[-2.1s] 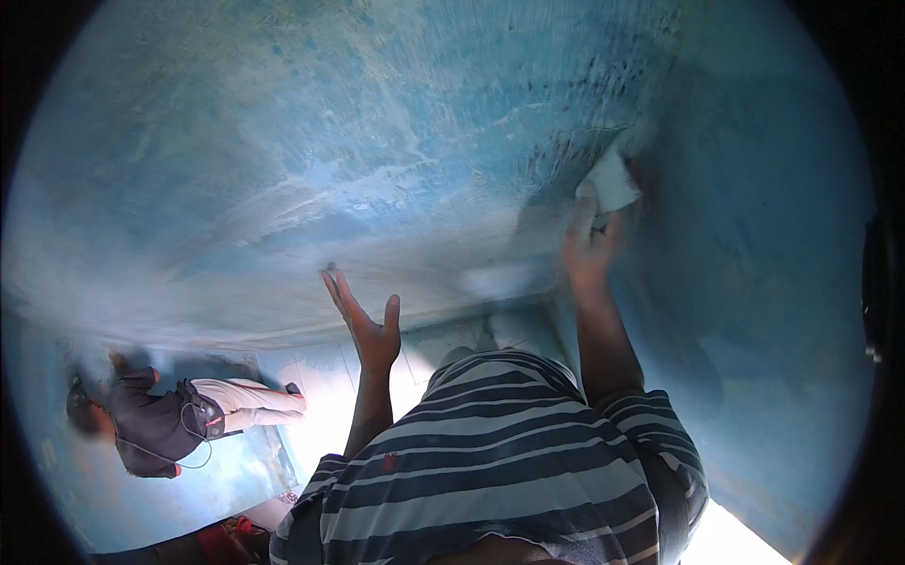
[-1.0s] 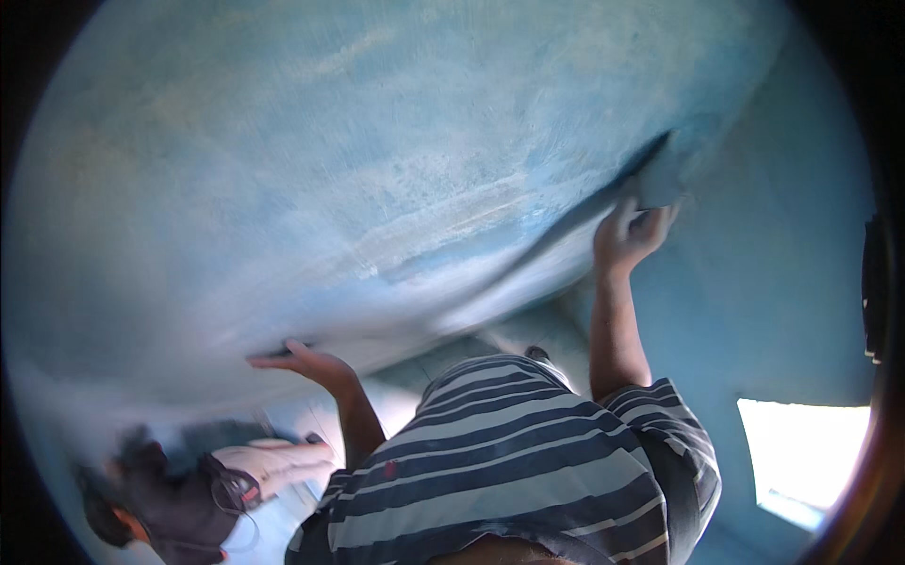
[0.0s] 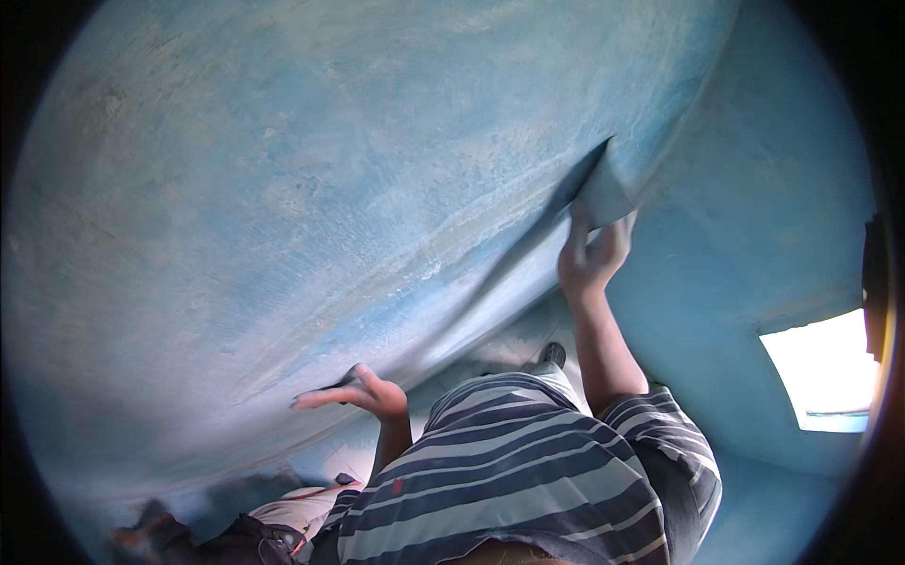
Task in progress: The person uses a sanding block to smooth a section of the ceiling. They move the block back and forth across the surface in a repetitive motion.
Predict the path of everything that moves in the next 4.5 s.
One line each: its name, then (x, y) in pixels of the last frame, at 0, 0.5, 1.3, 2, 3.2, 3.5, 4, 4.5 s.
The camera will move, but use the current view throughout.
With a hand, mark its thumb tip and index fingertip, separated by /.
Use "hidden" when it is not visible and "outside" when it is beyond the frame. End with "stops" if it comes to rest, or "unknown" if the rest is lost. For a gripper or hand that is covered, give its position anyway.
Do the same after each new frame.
folded gray sandpaper sheet: (604, 191) (606, 190) (605, 190) (600, 190) (568, 210) (567, 202) (575, 196) (640, 162)
left hand: (358, 367)/(301, 398) (362, 366)/(304, 397) (366, 369)/(301, 392) (397, 368)/(367, 373) (328, 400)/(342, 374) (326, 403)/(336, 371) (321, 405)/(331, 374) (338, 383)/(356, 355)
right hand: (582, 205)/(591, 185) (586, 205)/(598, 184) (574, 211)/(583, 194) (574, 208)/(587, 188) (556, 221)/(558, 206) (551, 215)/(559, 199) (559, 206)/(565, 188) (612, 183)/(622, 162)

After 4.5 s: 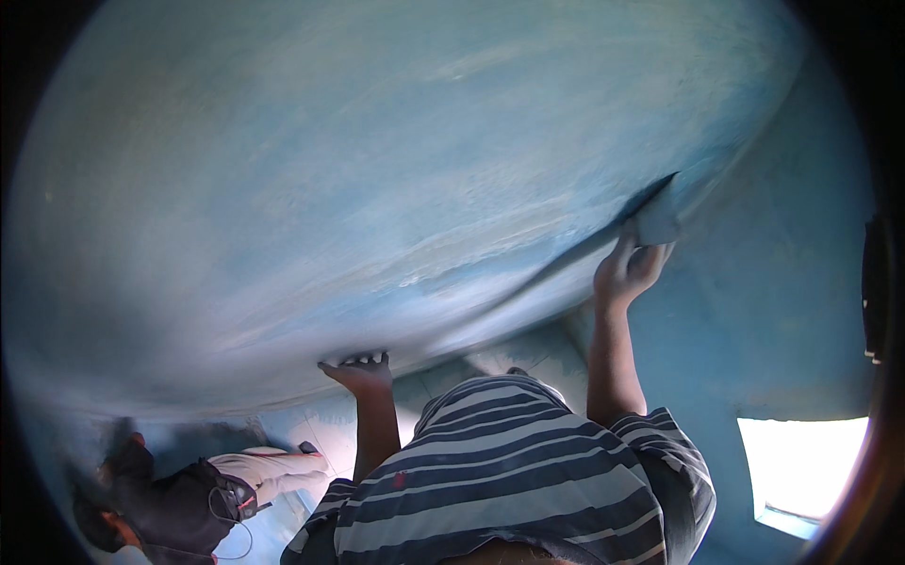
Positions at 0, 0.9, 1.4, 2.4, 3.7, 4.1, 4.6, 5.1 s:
folded gray sandpaper sheet: (658, 218) (667, 192) (665, 194) (571, 231) (510, 228) (592, 185) (488, 182) (626, 105)
left hand: (317, 360)/(341, 337) (346, 339)/(356, 316) (371, 331)/(350, 346) (273, 358)/(212, 373) (286, 356)/(217, 367) (275, 357)/(213, 369) (265, 355)/(209, 369) (310, 352)/(243, 347)
right hand: (624, 232)/(639, 213) (652, 200)/(669, 181) (649, 197)/(667, 182) (541, 249)/(545, 234) (498, 242)/(499, 231) (567, 208)/(563, 190) (521, 181)/(509, 161) (597, 145)/(595, 119)

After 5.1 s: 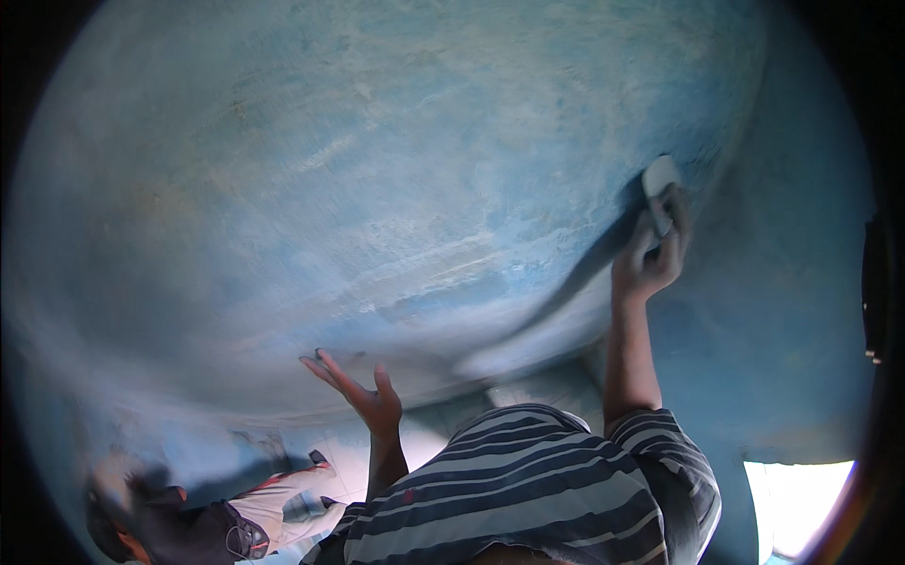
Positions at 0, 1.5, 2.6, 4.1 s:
folded gray sandpaper sheet: (660, 191) (592, 249) (607, 279) (620, 233)
left hand: (378, 366)/(319, 353) (302, 357)/(249, 356) (335, 377)/(308, 357) (332, 355)/(256, 353)
right hand: (635, 223)/(635, 203) (593, 260)/(597, 251) (574, 290)/(580, 278) (626, 255)/(629, 249)

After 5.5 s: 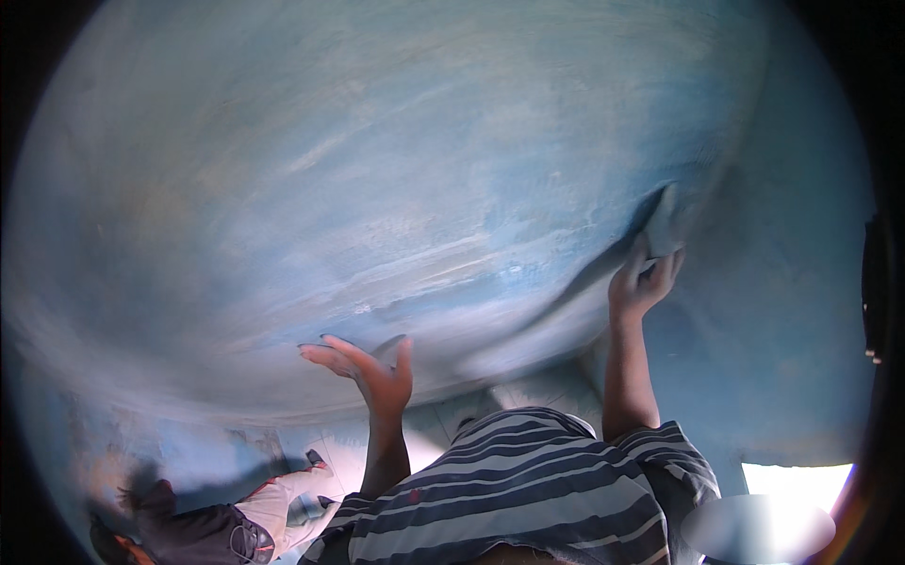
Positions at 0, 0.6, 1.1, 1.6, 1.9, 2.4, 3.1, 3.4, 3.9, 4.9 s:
folded gray sandpaper sheet: (663, 225) (594, 236) (558, 275) (521, 280) (475, 282) (531, 276) (539, 270) (566, 261) (570, 253) (569, 218)
left hand: (405, 342)/(323, 340) (296, 354)/(235, 355) (317, 357)/(253, 352) stops
right hand: (635, 244)/(643, 230) (581, 255)/(586, 244) (537, 286)/(543, 275) (505, 291)/(509, 277) (470, 297)/(465, 284) (499, 294)/(507, 277) (509, 290)/(516, 272) (530, 279)/(539, 259) (559, 271)/(569, 253) (546, 246)/(555, 232)

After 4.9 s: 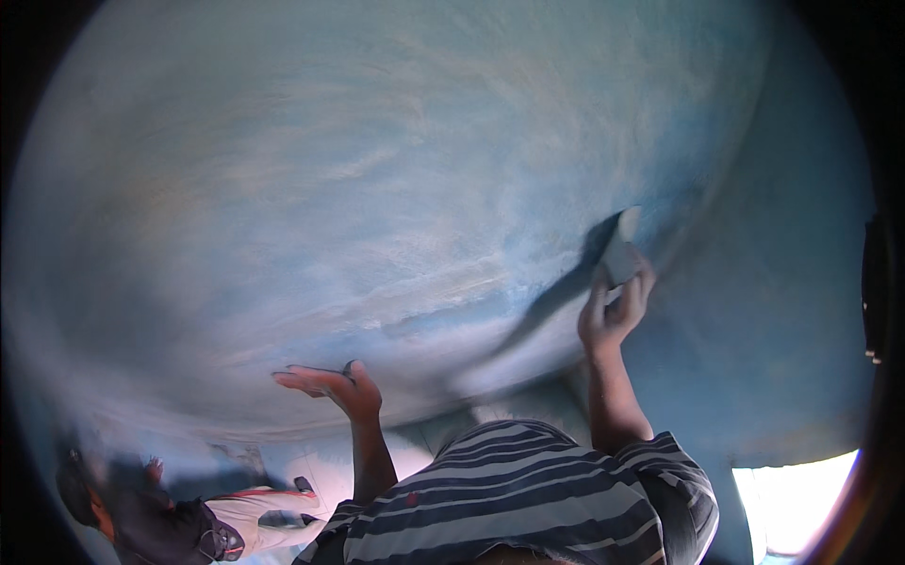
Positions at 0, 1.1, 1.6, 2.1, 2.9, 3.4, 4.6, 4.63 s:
folded gray sandpaper sheet: (622, 250) (615, 253) (536, 287) (571, 275) (512, 290) (557, 277) (551, 288) (553, 288)
left hand: (351, 361)/(291, 371) (371, 377)/(319, 364) (275, 374)/(219, 370) stops
right hand: (599, 273)/(611, 262) (580, 276)/(590, 262) (520, 302)/(531, 281) (537, 298)/(542, 287) (499, 308)/(501, 303) (527, 301)/(530, 293) (528, 304)/(535, 286) (529, 304)/(536, 286)

